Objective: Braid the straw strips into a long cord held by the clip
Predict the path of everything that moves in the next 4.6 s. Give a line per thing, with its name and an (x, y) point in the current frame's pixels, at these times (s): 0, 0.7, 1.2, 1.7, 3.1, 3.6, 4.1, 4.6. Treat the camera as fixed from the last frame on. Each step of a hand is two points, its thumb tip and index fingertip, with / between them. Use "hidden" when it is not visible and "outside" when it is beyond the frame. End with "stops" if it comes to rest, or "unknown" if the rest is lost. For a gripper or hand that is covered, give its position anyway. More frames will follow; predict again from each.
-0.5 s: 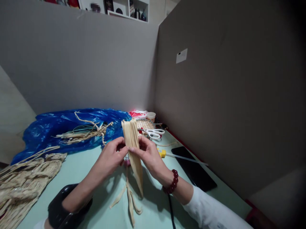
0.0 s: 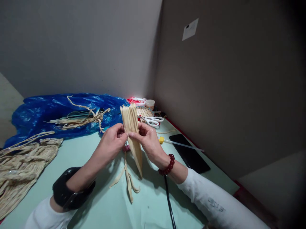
wide pale corn husk: (132, 134) (133, 135) (129, 133) (142, 118) (136, 130) (155, 130) (158, 124) (157, 127)
narrow corn husk strip: hidden hidden hidden (96, 110) (116, 120) (132, 127) (126, 124) (122, 125)
left hand: (132, 133)/(131, 134) (128, 132)/(125, 135) (119, 131)/(118, 132) (93, 113)/(83, 116) (129, 122)/(124, 128) (134, 126)/(135, 134) (126, 123)/(126, 125) (129, 122)/(127, 131)
right hand: (129, 133)/(129, 128) (129, 133)/(131, 129) (125, 136)/(126, 131) (152, 111)/(150, 115) (136, 125)/(135, 120) (142, 116)/(143, 117) (138, 119)/(136, 119) (146, 115)/(148, 121)

